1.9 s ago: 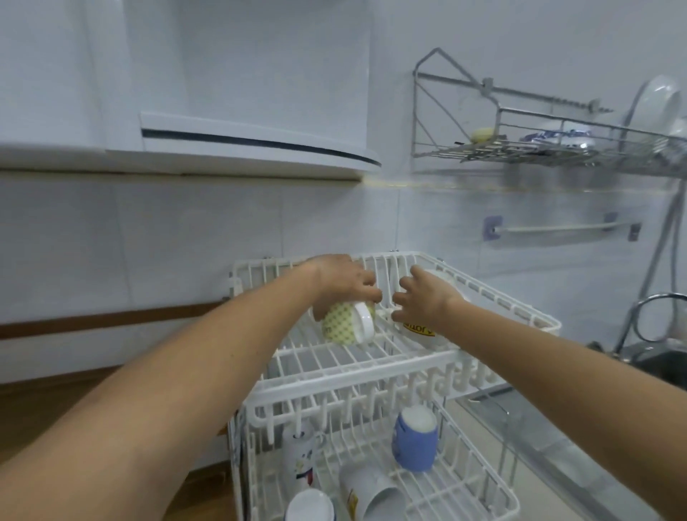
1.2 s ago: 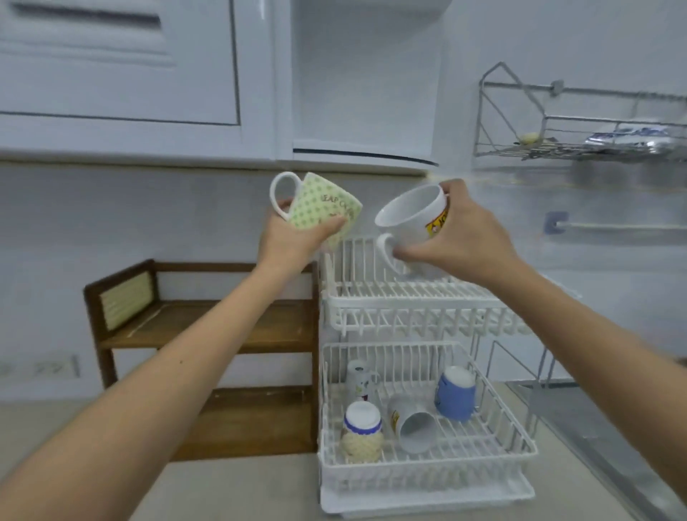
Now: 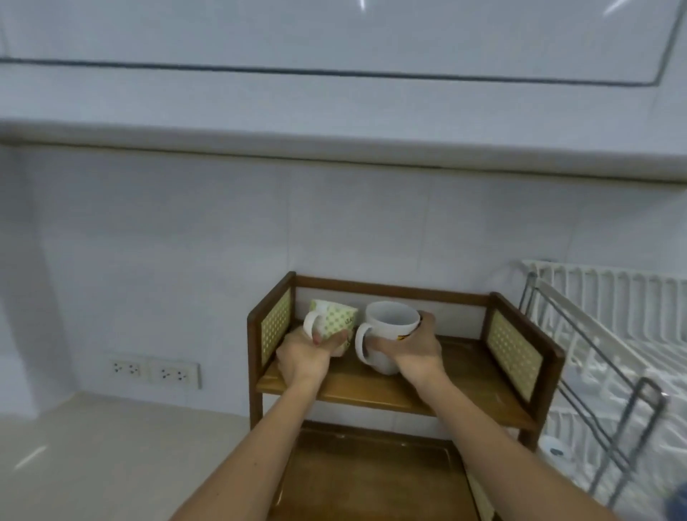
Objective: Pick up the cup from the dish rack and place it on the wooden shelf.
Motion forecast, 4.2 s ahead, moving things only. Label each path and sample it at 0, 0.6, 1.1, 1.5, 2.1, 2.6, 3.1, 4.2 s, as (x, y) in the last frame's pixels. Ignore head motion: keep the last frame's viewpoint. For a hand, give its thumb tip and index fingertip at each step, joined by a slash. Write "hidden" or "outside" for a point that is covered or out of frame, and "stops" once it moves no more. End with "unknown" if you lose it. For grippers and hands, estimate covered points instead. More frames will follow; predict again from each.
cream mug with blue base: outside outside outside outside outside outside outside (319, 457)
white Jotun mug: outside outside outside outside outside outside outside (377, 467)
left hand: (350, 330)/(326, 336) (313, 339)/(297, 333) (377, 412)/(368, 378) outside outside outside outside (342, 471)/(298, 433)
right hand: (366, 336)/(409, 312) (378, 350)/(402, 315) (455, 452)/(468, 401) outside outside outside outside (365, 473)/(376, 422)

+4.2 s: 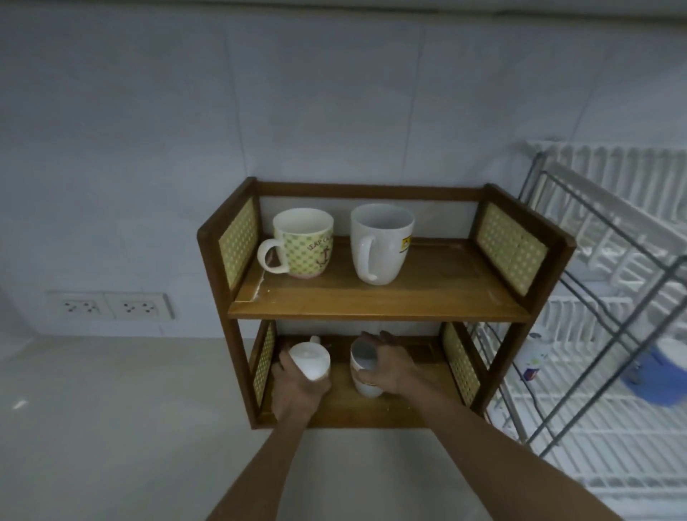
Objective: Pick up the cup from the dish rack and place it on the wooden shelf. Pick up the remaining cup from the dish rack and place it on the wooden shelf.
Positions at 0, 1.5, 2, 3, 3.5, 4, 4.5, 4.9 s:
small white printed mug: (531, 353) (531, 353) (517, 341) (528, 499) (414, 405) (424, 377) (428, 367) (434, 368)
blue cartoon face mug: (658, 372) (658, 372) (676, 370) outside (483, 284) (455, 242) (461, 247) (461, 247)
left hand: (333, 376)/(285, 348) (541, 372)/(555, 351) (518, 360)/(533, 346) (537, 499)/(490, 434) (438, 409)/(393, 368) (445, 386)/(411, 346) (446, 379)/(417, 348) (450, 382)/(421, 352)
right hand: (356, 375)/(364, 329) (661, 383)/(627, 357) (672, 378)/(633, 348) outside (450, 277)/(508, 239) (428, 233)/(481, 212) (473, 434)/(482, 394) outside/(445, 460)

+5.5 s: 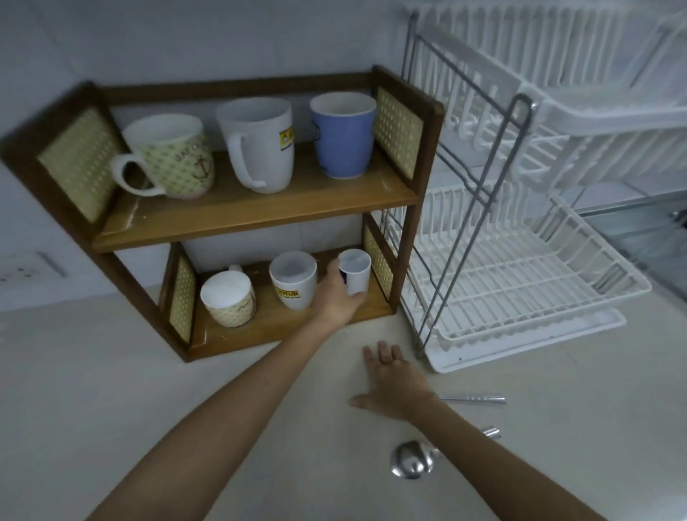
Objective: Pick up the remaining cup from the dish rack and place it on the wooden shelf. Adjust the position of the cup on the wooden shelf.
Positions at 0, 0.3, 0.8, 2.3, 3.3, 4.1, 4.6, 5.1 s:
left hand: (364, 293)/(344, 262) (266, 201)/(280, 191) (207, 142)/(150, 126) (278, 132)/(241, 103) (195, 157)/(181, 114) (240, 315)/(255, 279) (250, 279)/(212, 267) (239, 306)/(238, 266)
right hand: (351, 392)/(367, 339) (345, 260)/(346, 274) (283, 143)/(221, 95) (340, 136)/(309, 96) (231, 135)/(230, 89) (293, 280)/(293, 261) (288, 295)/(272, 253) (278, 291)/(271, 253)

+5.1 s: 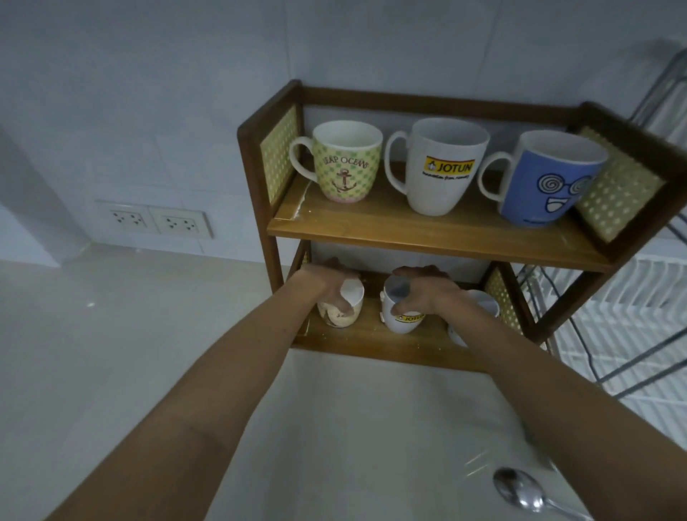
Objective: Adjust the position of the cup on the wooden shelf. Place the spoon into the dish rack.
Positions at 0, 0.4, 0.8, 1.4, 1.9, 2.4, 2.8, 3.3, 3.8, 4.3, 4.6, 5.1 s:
small white printed mug: (478, 313) (478, 313) (478, 313) (465, 315) (463, 317) (468, 312) stops
metal spoon: (549, 503) (549, 503) (549, 503) (549, 503) (549, 503) (549, 503) (549, 503) (549, 503) (575, 516) (617, 509) outside outside
metal spoon: hidden hidden hidden outside outside outside outside outside outside outside outside (649, 350)
left hand: (351, 313)/(357, 273) (366, 300)/(355, 263) (397, 297)/(382, 246) (416, 309)/(408, 261) (370, 308)/(361, 252) (352, 305)/(345, 263) (396, 397)/(390, 357) outside outside outside outside (656, 354)/(631, 336)
right hand: (393, 311)/(393, 270) (390, 306)/(398, 274) (437, 297)/(459, 274) (474, 320)/(450, 291) (439, 309)/(430, 269) (396, 311)/(404, 265) (446, 391)/(443, 363) outside outside outside outside outside

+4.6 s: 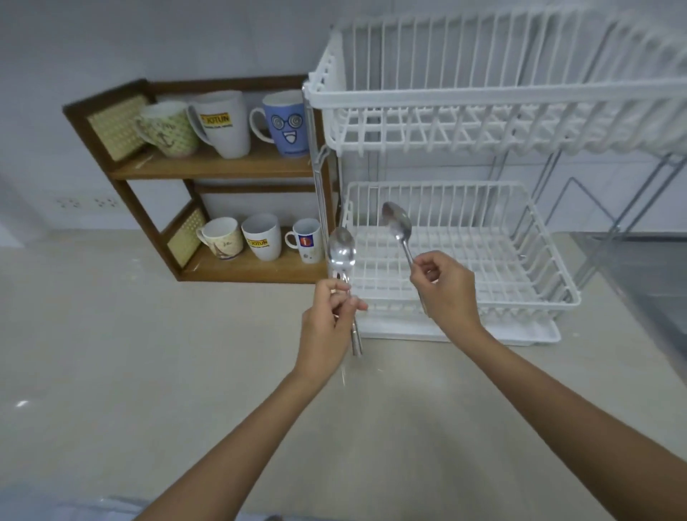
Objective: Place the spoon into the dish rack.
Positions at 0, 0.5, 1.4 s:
metal spoon: (408, 254) (444, 232) (428, 260)
metal spoon: (347, 288) (385, 234) (412, 263)
left hand: (355, 296)/(350, 292) (394, 237)/(384, 229) (418, 270)/(406, 265)
right hand: (414, 270)/(412, 269) (452, 238)/(446, 242) (441, 260)/(434, 267)

